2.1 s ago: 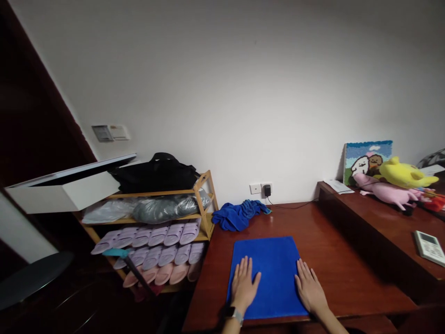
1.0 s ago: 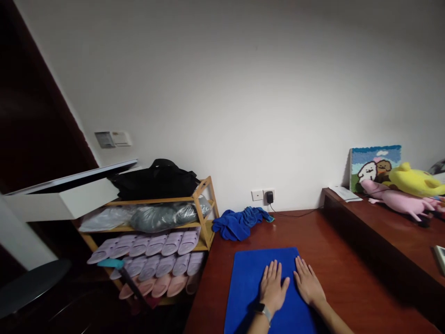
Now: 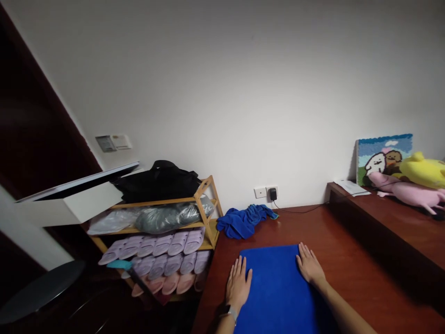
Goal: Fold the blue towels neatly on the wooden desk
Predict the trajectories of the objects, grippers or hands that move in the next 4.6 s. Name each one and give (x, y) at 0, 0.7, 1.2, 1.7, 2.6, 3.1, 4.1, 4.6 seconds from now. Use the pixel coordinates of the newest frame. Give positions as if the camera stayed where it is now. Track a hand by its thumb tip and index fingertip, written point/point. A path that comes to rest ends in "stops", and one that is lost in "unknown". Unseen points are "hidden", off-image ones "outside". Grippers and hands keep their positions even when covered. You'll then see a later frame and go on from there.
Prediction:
left hand: (249, 271)/(244, 258) (279, 260)/(277, 248) (256, 258)/(253, 247) (270, 255)/(267, 243) (237, 278)/(237, 265) (246, 291)/(245, 269) (249, 304)/(250, 284) (256, 314)/(253, 289)
right hand: (298, 256)/(299, 245) (298, 258)/(300, 247) (298, 258)/(299, 246) (297, 256)/(299, 245) (299, 257)/(300, 246) (305, 278)/(305, 262) (305, 285)/(306, 268) (307, 286)/(307, 270)

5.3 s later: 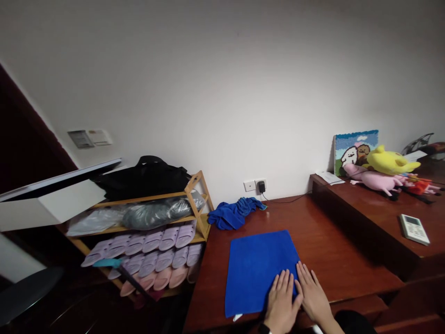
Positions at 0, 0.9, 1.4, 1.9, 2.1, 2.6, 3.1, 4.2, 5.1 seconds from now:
left hand: (297, 296)/(293, 272) (253, 298)/(252, 279) (295, 306)/(292, 282) (244, 315)/(243, 298) (239, 319)/(241, 301) (250, 307)/(253, 287) (286, 283)/(281, 265) (283, 269)/(278, 255) (242, 273)/(234, 261)
right hand: (295, 284)/(292, 269) (300, 296)/(296, 276) (300, 295)/(296, 279) (300, 296)/(298, 278) (301, 294)/(299, 277) (292, 279)/(292, 263) (294, 278)/(291, 264) (291, 266)/(289, 253) (290, 258)/(289, 247)

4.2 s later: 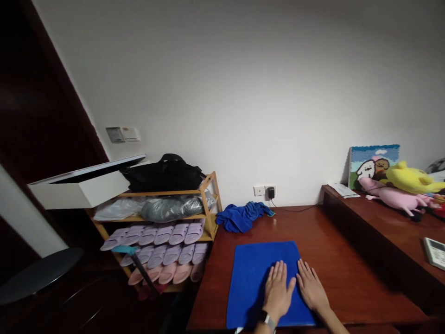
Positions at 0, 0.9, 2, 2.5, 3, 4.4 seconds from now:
left hand: (291, 279)/(286, 264) (247, 277)/(240, 264) (245, 267)/(239, 257) (242, 269)/(236, 258) (283, 255)/(280, 244) (239, 266)/(239, 258)
right hand: (298, 277)/(296, 264) (298, 270)/(297, 258) (294, 263)/(295, 252) (290, 252)/(291, 243) (291, 253)/(291, 243) (293, 258)/(294, 248)

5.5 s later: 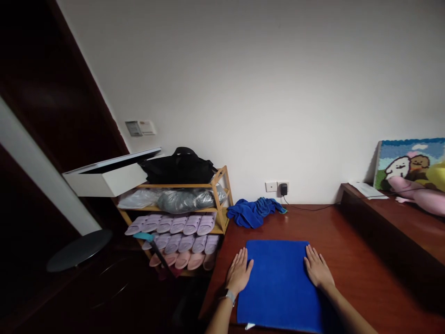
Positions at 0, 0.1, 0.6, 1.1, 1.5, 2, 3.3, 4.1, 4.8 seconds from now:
left hand: (252, 259)/(247, 248) (252, 259)/(247, 248) (250, 257)/(247, 246) (302, 274)/(295, 258) (256, 266)/(249, 254) (280, 270)/(273, 254) (317, 299)/(311, 277) (254, 295)/(249, 275) (301, 318)/(296, 289)
right hand: (305, 258)/(307, 247) (305, 257)/(307, 246) (307, 269)/(309, 256) (308, 270)/(308, 256) (307, 268)/(308, 255) (310, 280)/(311, 265) (314, 295)/(310, 278) (317, 299)/(315, 281) (317, 309)/(314, 289)

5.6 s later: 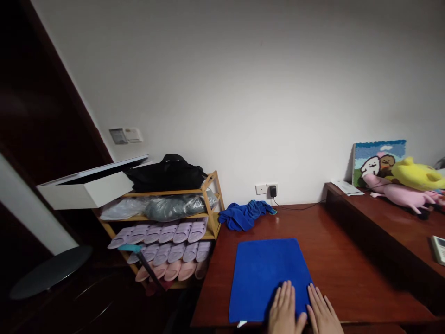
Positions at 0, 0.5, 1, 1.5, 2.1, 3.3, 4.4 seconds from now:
left hand: (298, 314)/(294, 286) (259, 299)/(253, 280) (249, 298)/(241, 281) (303, 291)/(298, 271) (250, 283)/(241, 269) (251, 273)/(243, 260) (246, 264)/(240, 254)
right hand: (308, 310)/(303, 292) (308, 308)/(304, 290) (301, 282)/(300, 267) (301, 285)/(298, 271) (301, 278)/(301, 265) (298, 270)/(298, 258) (295, 260)/(296, 249)

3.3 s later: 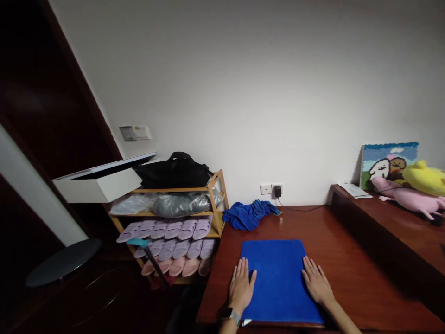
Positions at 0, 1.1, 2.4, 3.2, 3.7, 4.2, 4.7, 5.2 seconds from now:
left hand: (255, 271)/(247, 258) (251, 262)/(244, 252) (275, 250)/(271, 240) (233, 257)/(234, 253) (302, 257)/(300, 246) (246, 259)/(240, 249) (241, 257)/(239, 248) (300, 249)/(297, 239)
right hand: (303, 271)/(303, 259) (299, 260)/(300, 250) (296, 248)/(298, 240) (299, 253)/(300, 244) (300, 262)/(296, 249) (298, 259)/(299, 247) (295, 251)/(297, 241) (297, 255)/(294, 244)

